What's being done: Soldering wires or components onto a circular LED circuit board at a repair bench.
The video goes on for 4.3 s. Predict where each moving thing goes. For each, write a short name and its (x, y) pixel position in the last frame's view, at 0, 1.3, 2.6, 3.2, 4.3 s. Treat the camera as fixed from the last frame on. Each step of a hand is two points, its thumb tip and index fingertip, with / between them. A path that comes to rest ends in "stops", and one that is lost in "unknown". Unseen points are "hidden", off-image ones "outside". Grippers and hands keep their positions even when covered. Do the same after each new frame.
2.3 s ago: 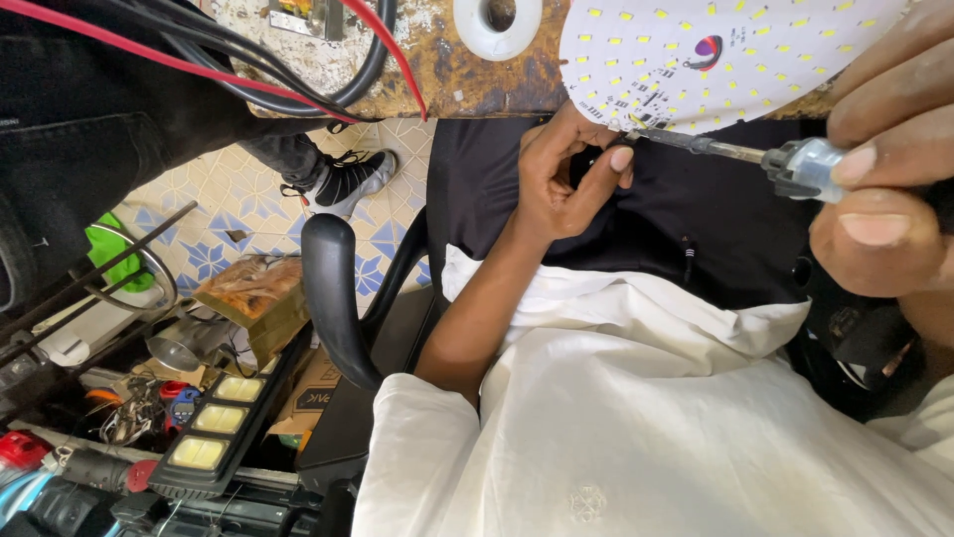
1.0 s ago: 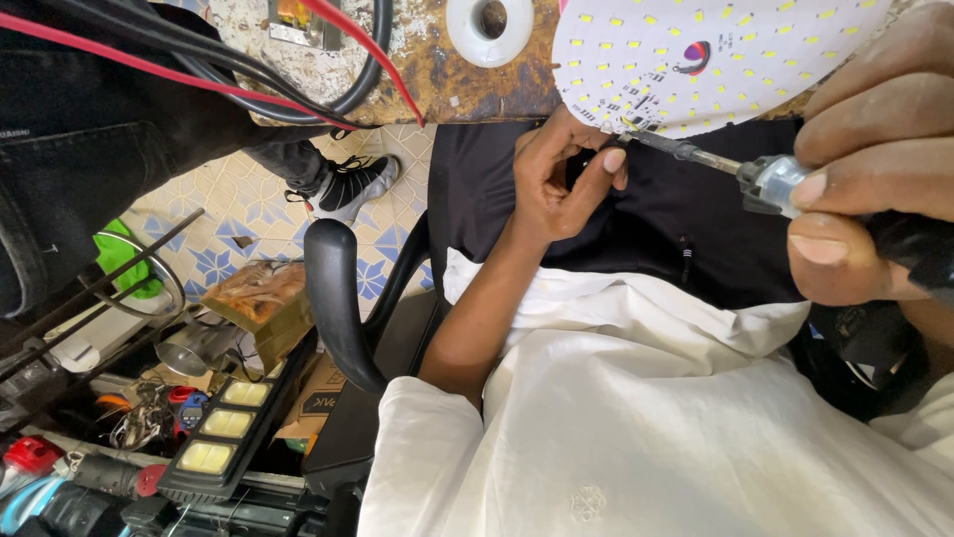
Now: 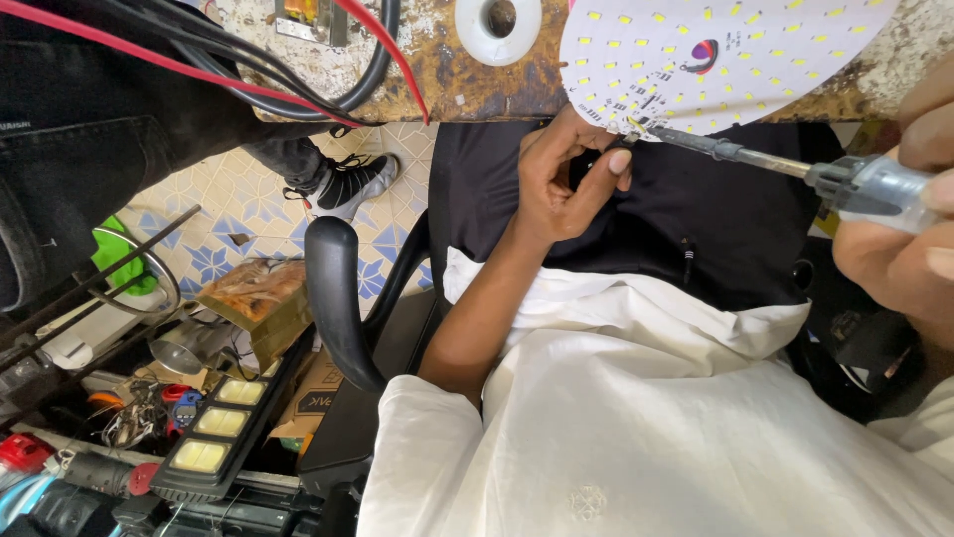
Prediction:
soldering iron: (838, 179) (813, 174) (801, 188) (792, 190) (803, 190)
right hand: (868, 194)/(899, 186) (848, 241)/(873, 213) (831, 250)/(863, 205) (835, 253)/(864, 199) (849, 245)/(861, 198)

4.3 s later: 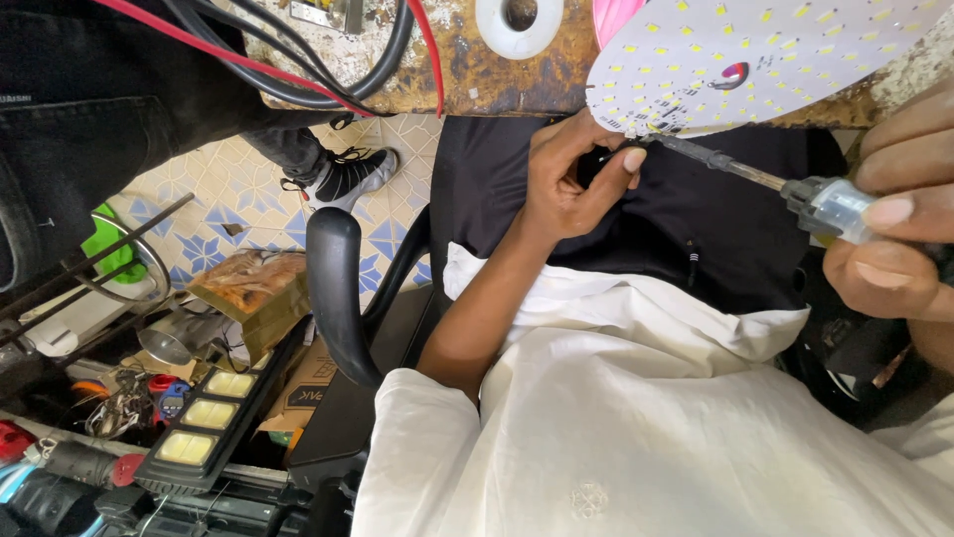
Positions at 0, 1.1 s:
soldering iron: (808, 198) (864, 224)
right hand: (852, 253)/(865, 208) (862, 252)/(883, 252)

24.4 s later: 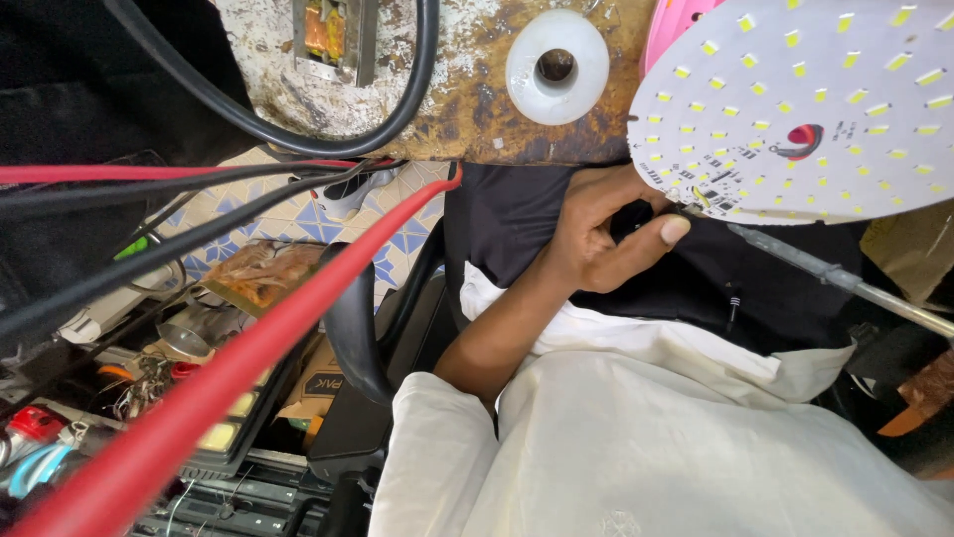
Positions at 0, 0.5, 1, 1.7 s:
soldering iron: hidden hidden (919, 170) (745, 320)
round white LED board with pink housing: (805, 122) (766, 77) (743, 81) (782, 137)
short black cable plug: (668, 212) (621, 190) (568, 143) (628, 72)
left hand: (672, 216)/(676, 215) (630, 202)/(644, 181) (574, 154)/(572, 123) (632, 91)/(568, 15)

